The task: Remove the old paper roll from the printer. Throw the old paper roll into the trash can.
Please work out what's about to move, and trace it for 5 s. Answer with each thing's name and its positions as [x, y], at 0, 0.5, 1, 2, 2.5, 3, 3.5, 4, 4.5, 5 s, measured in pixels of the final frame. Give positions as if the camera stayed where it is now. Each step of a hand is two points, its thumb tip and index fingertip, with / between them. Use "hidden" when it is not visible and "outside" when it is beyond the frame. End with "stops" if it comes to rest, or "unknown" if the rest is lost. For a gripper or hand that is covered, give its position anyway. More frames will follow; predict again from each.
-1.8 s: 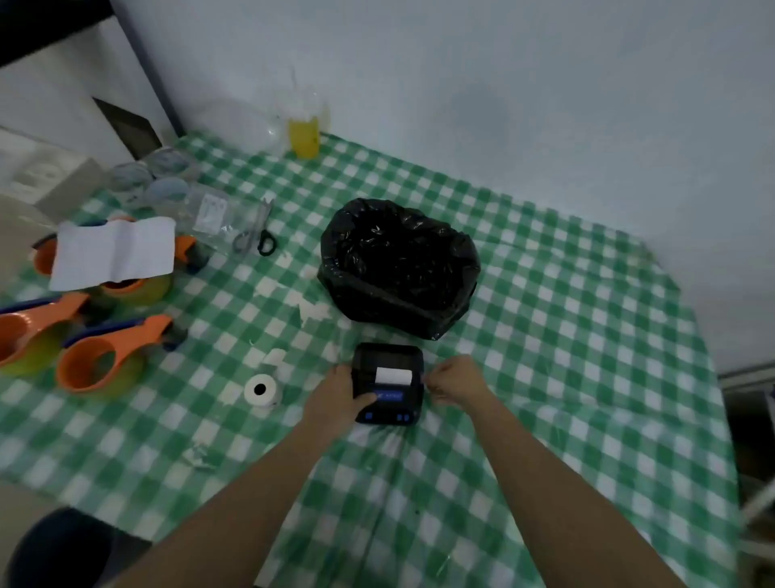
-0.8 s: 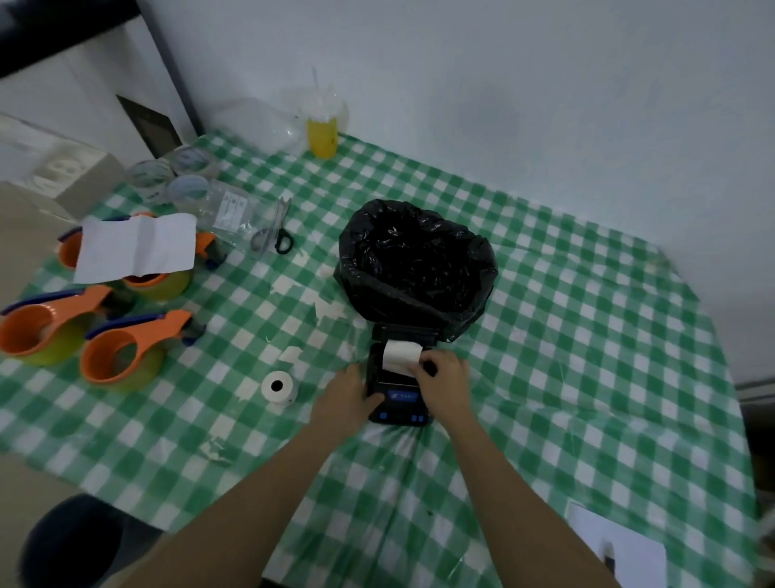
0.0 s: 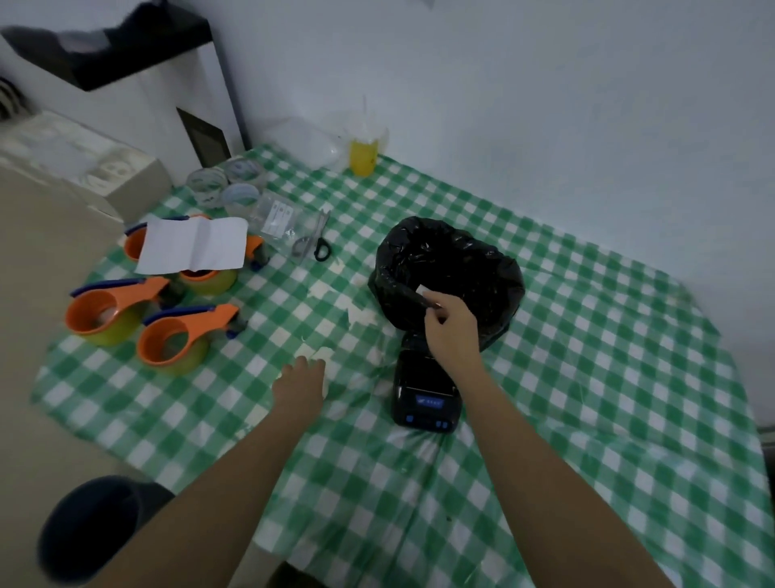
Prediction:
full white paper roll: [304, 360] [411, 354] [445, 365] [451, 377] [448, 378] [449, 377] [451, 374] [450, 370] [452, 370] [443, 355]
small red-bordered sticker label: hidden [419, 361] [445, 353] [455, 348] [456, 352] [456, 350] [458, 346] [464, 344] [471, 345] [500, 330]
left hand: [318, 395]/[317, 363] [412, 358]/[407, 330] [437, 334]/[445, 345] [454, 326]/[456, 345] [457, 328]/[449, 348] [454, 326]/[445, 344] [455, 321]/[449, 341] [454, 320]/[449, 338] [454, 324]/[448, 341] [442, 313]/[438, 332]
right hand: [431, 308]/[424, 292] [435, 339]/[418, 329] [472, 337]/[460, 323] [466, 361]/[455, 351] [468, 361]/[459, 363] [470, 361]/[458, 360] [467, 360]/[455, 354] [474, 348]/[464, 348] [478, 348]/[471, 347] [509, 338]/[501, 334]

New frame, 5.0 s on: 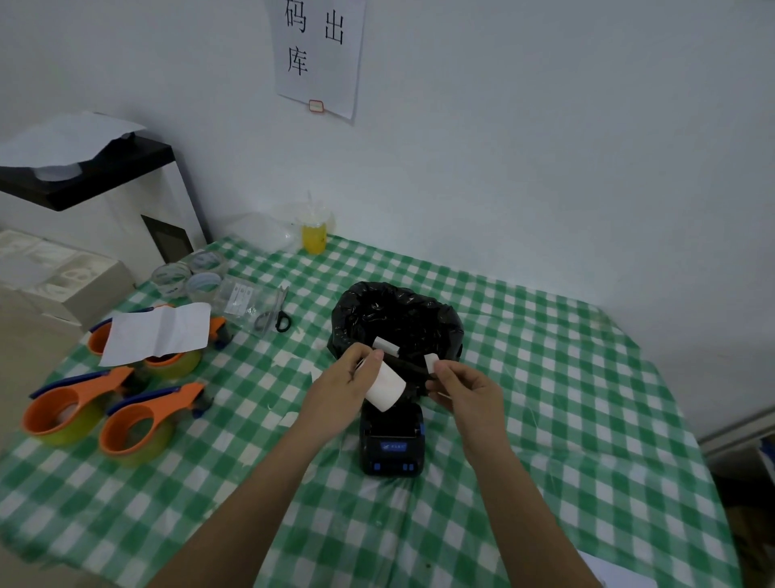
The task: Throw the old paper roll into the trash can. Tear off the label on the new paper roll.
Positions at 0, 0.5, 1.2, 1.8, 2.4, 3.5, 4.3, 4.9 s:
full white paper roll: [383, 387] [375, 366] [383, 359] [390, 401] [389, 418] [389, 417] [392, 431] [392, 431]
small red-bordered sticker label: [431, 361] [418, 329] [413, 348] stops
left hand: [379, 352]/[379, 369] [371, 338]/[369, 357] [379, 334]/[379, 351] [381, 389]/[389, 382] [377, 423]/[375, 407] [365, 409]/[357, 402] [367, 423]/[374, 416] [360, 449]/[374, 420]
right hand: [438, 366]/[432, 364] [418, 321]/[424, 324] [431, 321]/[425, 312] [394, 411]/[398, 390] [398, 424]/[398, 405] [402, 430]/[401, 430] [405, 439]/[405, 436] [403, 438]/[403, 437]

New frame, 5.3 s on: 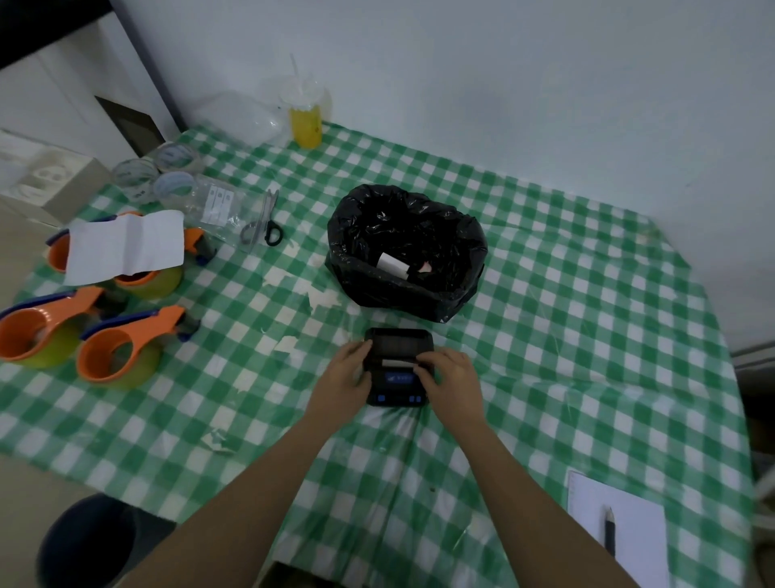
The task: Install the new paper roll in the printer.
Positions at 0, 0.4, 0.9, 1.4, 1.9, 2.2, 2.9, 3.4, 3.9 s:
left hand: [366, 371]/[368, 338] [381, 397]/[373, 359] [381, 394]/[376, 367] stops
right hand: [420, 367]/[421, 359] [444, 397]/[437, 390] stops

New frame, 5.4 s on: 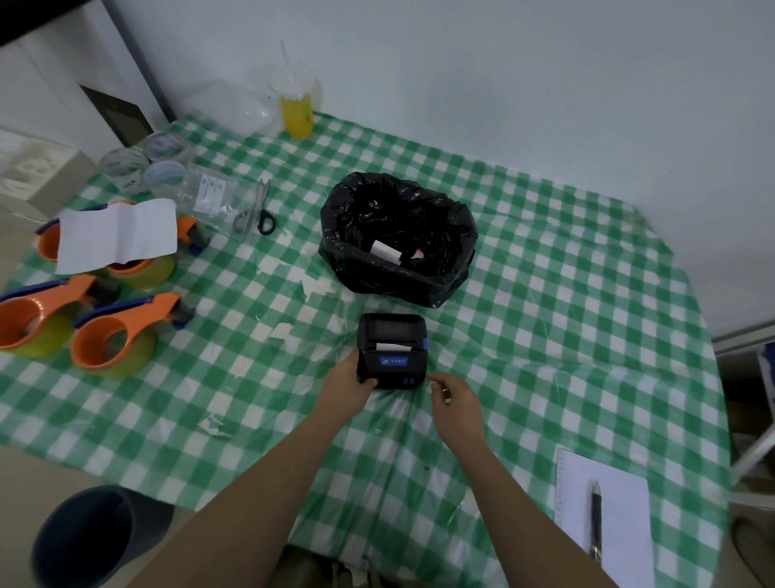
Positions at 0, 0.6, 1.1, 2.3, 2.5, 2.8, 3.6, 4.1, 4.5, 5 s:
left hand: [374, 380]/[372, 350] [365, 386]/[358, 355] [364, 389]/[363, 359] [352, 382]/[350, 362] [352, 382]/[351, 361] [352, 382]/[352, 362] stops
right hand: [437, 382]/[430, 376] [435, 391]/[428, 384] [433, 394]/[427, 387] [414, 380]/[424, 369] stops

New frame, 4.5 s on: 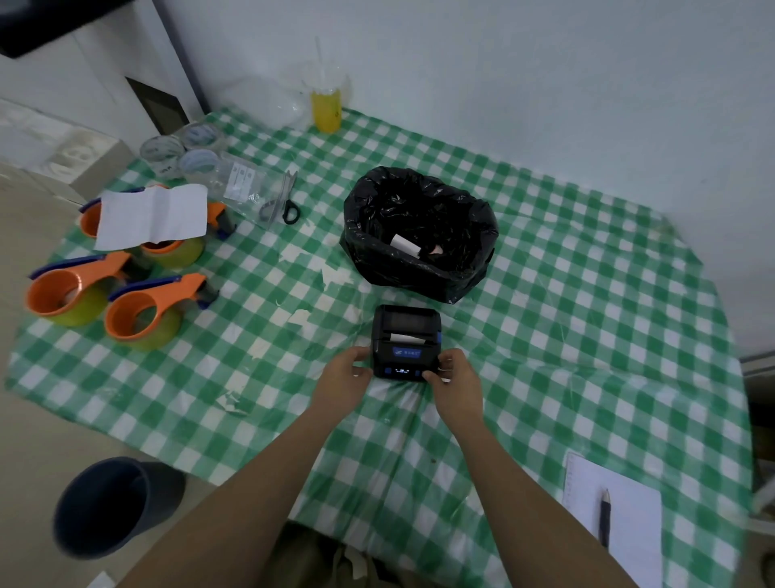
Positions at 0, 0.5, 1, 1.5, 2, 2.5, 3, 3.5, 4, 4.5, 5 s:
left hand: [367, 368]/[367, 348] [369, 370]/[372, 350] [369, 371]/[371, 350] [380, 371]/[376, 339] [387, 369]/[376, 339] [388, 370]/[377, 341] [387, 369]/[374, 341] [387, 368]/[382, 321] [385, 365]/[385, 323] [385, 364]/[382, 326] [384, 364]/[379, 328]
right hand: [428, 372]/[437, 363] [428, 372]/[437, 363] [428, 372]/[437, 363] [428, 372]/[437, 360] [429, 373]/[438, 360] [428, 373]/[439, 360] [428, 371]/[439, 352] [425, 370]/[434, 327] [425, 370]/[432, 329] [424, 368]/[433, 336] [425, 371]/[440, 334]

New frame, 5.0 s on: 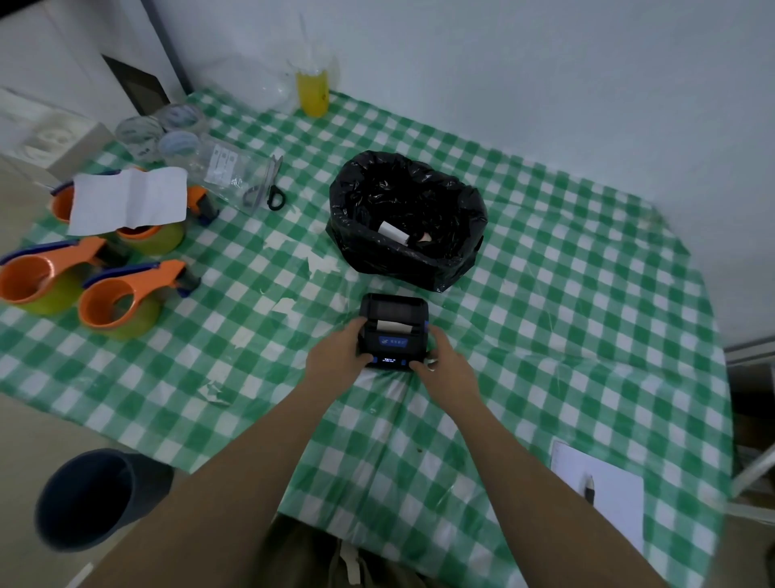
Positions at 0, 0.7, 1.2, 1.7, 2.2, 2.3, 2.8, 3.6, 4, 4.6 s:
left hand: [370, 353]/[365, 317] [373, 360]/[368, 324] [373, 360]/[369, 323] [371, 361]/[369, 322] [371, 358]/[365, 319] [369, 354]/[361, 319] [356, 334]/[350, 323] [354, 334]/[352, 321] [351, 333]/[350, 320] [356, 326]/[355, 314]
right hand: [411, 360]/[427, 323] [411, 361]/[428, 329] [413, 360]/[429, 330] [412, 360]/[429, 329] [411, 360]/[431, 329] [412, 359]/[432, 330] [430, 351]/[441, 334] [427, 359]/[432, 341] [425, 357]/[429, 341] [429, 350]/[431, 336]

